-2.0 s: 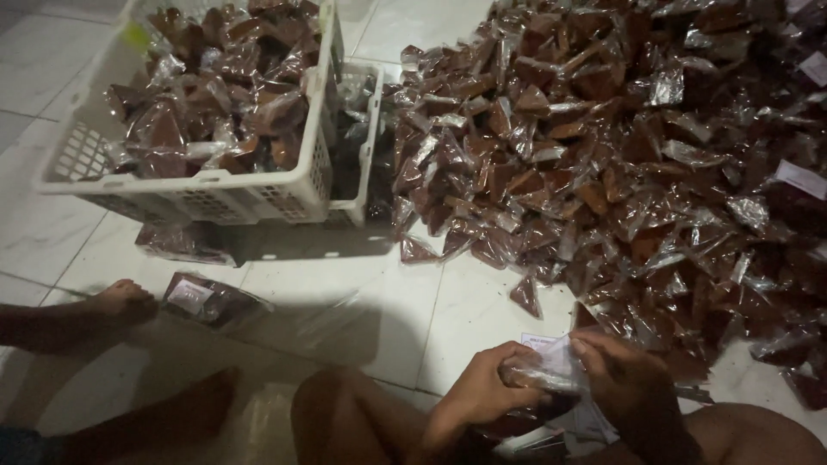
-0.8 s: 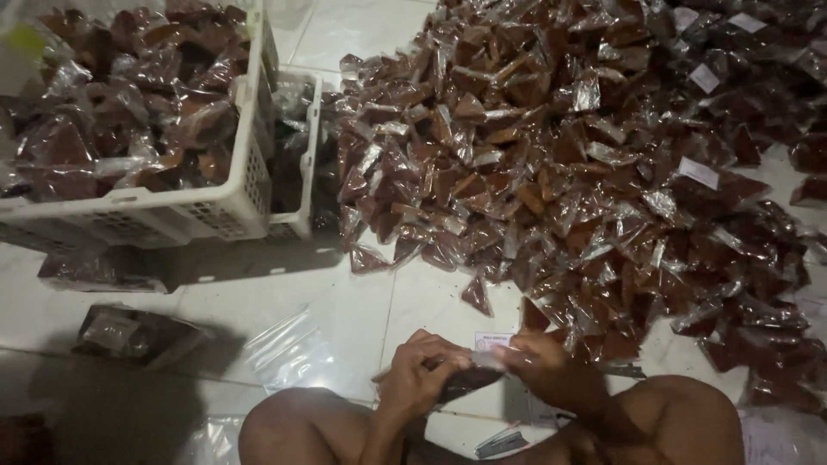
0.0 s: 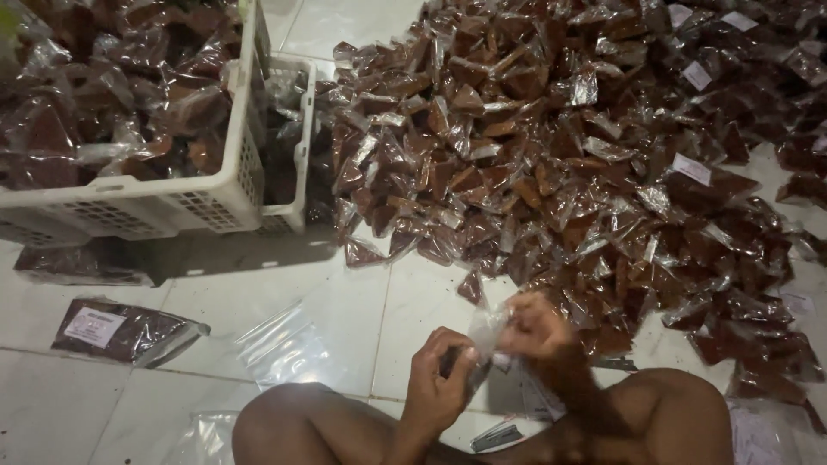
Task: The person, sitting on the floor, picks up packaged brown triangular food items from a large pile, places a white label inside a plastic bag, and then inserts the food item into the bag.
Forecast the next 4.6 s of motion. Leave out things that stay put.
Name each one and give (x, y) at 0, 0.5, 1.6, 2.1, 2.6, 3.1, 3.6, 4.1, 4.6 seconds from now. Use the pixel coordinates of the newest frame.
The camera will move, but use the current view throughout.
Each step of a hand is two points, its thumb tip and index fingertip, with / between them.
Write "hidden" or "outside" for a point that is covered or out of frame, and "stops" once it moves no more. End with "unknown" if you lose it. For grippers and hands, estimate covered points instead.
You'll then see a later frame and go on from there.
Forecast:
filled plastic bag of brown triangles: (476, 351) (479, 356) (491, 374) (483, 367) (480, 363) (495, 365) (490, 380) (470, 389) (502, 372)
small stapler with pink tip: (496, 438) (496, 438) (496, 438) (488, 444) (524, 364) (515, 324) (512, 331) hidden hidden
clear plastic bag: (284, 346) (284, 346) (284, 346) (284, 346) (284, 346) (284, 346) (284, 346) (284, 346) (263, 350)
left hand: (473, 354)/(475, 358) (472, 346)/(475, 349) (491, 358)/(497, 358) (478, 345)/(482, 355) (476, 342)/(480, 349) (500, 345)/(502, 349) (503, 355)/(503, 362) (449, 337)/(453, 338) (318, 358)/(311, 353)
right hand: (499, 332)/(505, 320) (490, 346)/(508, 335) (508, 361)/(504, 361) (475, 454)/(493, 440) (537, 353)/(517, 351) (523, 294)/(517, 305) (520, 297)/(519, 297) (489, 428)/(475, 366) (532, 383)/(521, 358)

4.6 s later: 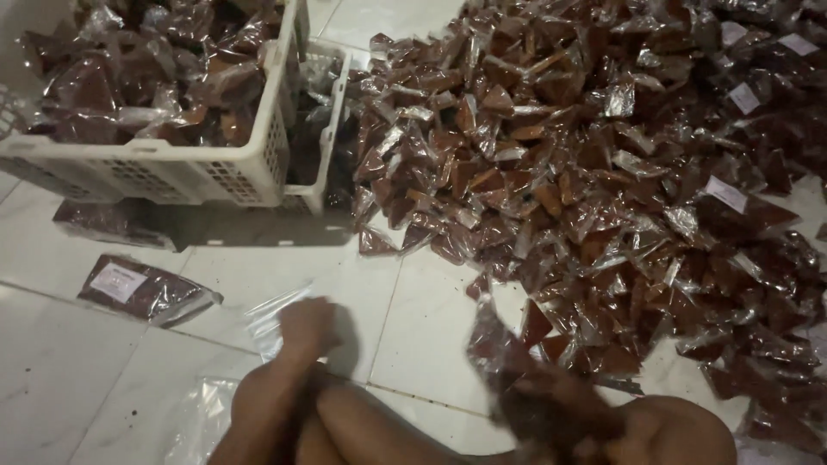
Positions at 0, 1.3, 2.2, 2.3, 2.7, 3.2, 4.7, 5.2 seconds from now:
clear plastic bag: (282, 320) (468, 335) (442, 305) (444, 305) (432, 327) (427, 306) (416, 294) (433, 300)
wrapped brown triangle: (479, 287) (479, 287) (479, 287) (479, 287) (479, 287) (479, 287) (483, 288) (470, 307)
left hand: (331, 335)/(326, 330) (415, 351)/(414, 339) (454, 354)/(461, 347) (449, 363)/(454, 359) (457, 402)/(443, 391) (438, 353)/(441, 347) (443, 342)/(455, 332) (451, 338)/(457, 332)
right hand: (540, 390)/(532, 364) (539, 307)/(534, 303) (487, 353)/(483, 360) (476, 338)/(466, 347) (461, 342)/(457, 343) (483, 358)/(480, 341) (472, 262)/(477, 245) (475, 320)/(466, 295)

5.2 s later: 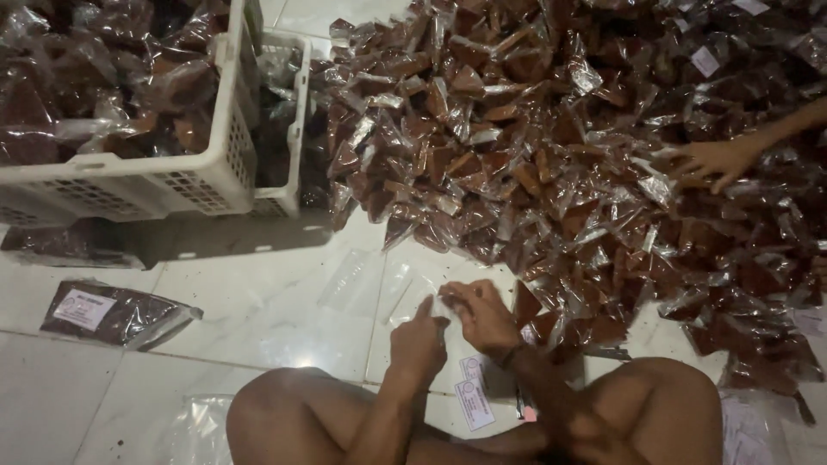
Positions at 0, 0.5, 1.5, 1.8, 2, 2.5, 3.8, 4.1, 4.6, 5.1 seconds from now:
clear plastic bag: (416, 297) (415, 295) (425, 285) (409, 285) (409, 285) (409, 285) (433, 303) (432, 303) (438, 298) (430, 302)
wrapped brown triangle: (455, 298) (453, 321) (449, 302) (449, 302) (449, 302) hidden (447, 305) (446, 303) (447, 299) (429, 292)
wrapped brown triangle: hidden hidden hidden (476, 220) (420, 262) (427, 285) (481, 360) (467, 338) (459, 319) (438, 315)
left hand: (439, 331)/(444, 325) (431, 341)/(439, 308) (446, 326)/(460, 319) (467, 316)/(444, 278) (433, 290)/(417, 261) (404, 278)/(419, 258) (445, 349)/(416, 305) (443, 346)/(416, 306) (461, 334)/(447, 286) (468, 340)/(466, 320)
right hand: (461, 311)/(449, 286) (465, 340)/(474, 298) (493, 238)/(466, 217) (477, 230)/(479, 214) (429, 243)/(420, 229) (471, 228)/(473, 209) (485, 383)/(481, 355) (465, 353)/(460, 328) (467, 339)/(453, 327) (448, 330)/(447, 293)

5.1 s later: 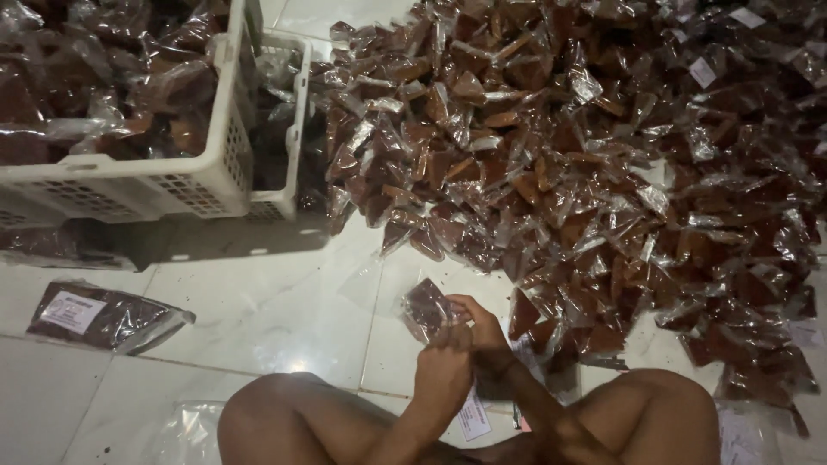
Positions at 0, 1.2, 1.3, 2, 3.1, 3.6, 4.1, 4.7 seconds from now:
wrapped brown triangle: (425, 298) (406, 290) stops
wrapped brown triangle: (434, 323) (409, 315) stops
wrapped brown triangle: hidden (464, 308) (461, 320) (439, 301) (462, 398) stops
wrapped brown triangle: hidden hidden hidden (518, 213) (505, 301) (486, 305) (486, 303) (467, 318)
left hand: (464, 348)/(462, 329) (468, 319)/(449, 278) (471, 325)/(466, 311) (418, 286)/(437, 271) (471, 329)/(483, 319) unknown
right hand: (444, 337)/(443, 300) (470, 316)/(461, 308) (475, 311)/(474, 316) (510, 235)/(525, 204) (494, 297)/(495, 289) (466, 300)/(477, 291) (468, 300)/(478, 291) (474, 295)/(467, 320)

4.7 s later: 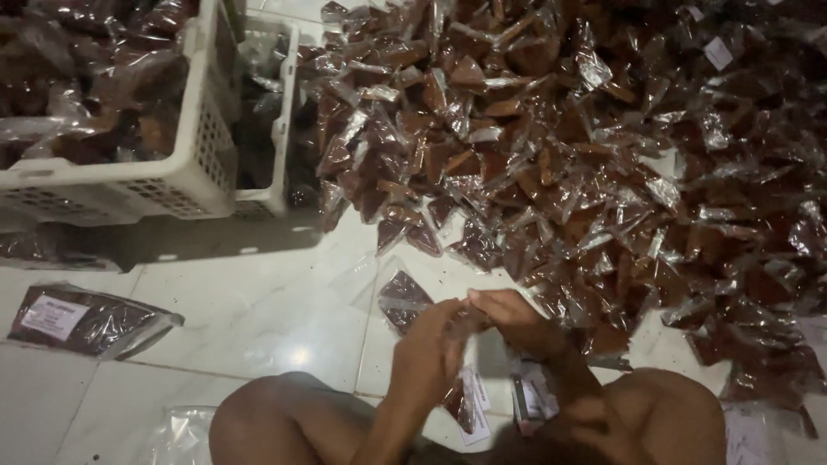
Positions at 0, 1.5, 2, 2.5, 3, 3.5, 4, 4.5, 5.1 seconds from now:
clear plastic bag: (407, 304) (402, 295) (383, 276) (382, 276) (390, 284) (421, 297) (426, 302) (424, 280) (428, 280)
wrapped brown triangle: (402, 289) (396, 279) (374, 256) (373, 257) (377, 264) (407, 276) (412, 278) (415, 253) (413, 249)
wrapped brown triangle: (401, 318) (402, 307) (377, 283) (377, 282) (386, 289) (419, 303) (424, 303) (418, 278) (422, 274)
wrapped brown triangle: (465, 320) (478, 282) (466, 312) (447, 317) (447, 325) (449, 325) (444, 322) (435, 301) (439, 293)
left hand: (460, 336)/(460, 305) (439, 338)/(436, 319) (418, 325)/(418, 324) (427, 328)/(423, 303) (437, 333)/(435, 295) (458, 355)/(473, 320) (457, 383)/(469, 354) (442, 344)/(433, 319) (456, 343)/(448, 317)
right hand: (472, 296)/(465, 321) (473, 305)/(474, 270) (472, 327)/(469, 307) (450, 348)/(464, 307) (446, 349)/(449, 311) (458, 358)/(476, 324) (453, 341)/(462, 300) (451, 334)/(456, 281) (463, 395)/(469, 407)

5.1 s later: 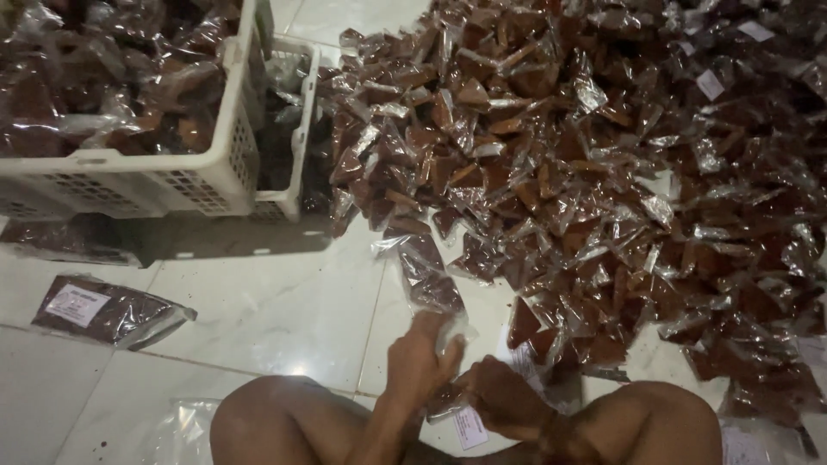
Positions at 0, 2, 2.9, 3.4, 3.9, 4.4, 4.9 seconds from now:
wrapped brown triangle: (447, 400) hidden hidden (474, 365) (451, 320) (439, 309) (440, 313)
wrapped brown triangle: hidden hidden hidden hidden hidden (512, 233) (472, 332)
left hand: (456, 341)/(448, 318) (480, 376)/(482, 359) (460, 343)/(463, 373) (470, 337)/(491, 351) (458, 325)/(452, 303) (402, 294)/(433, 276) (413, 296)/(436, 280)

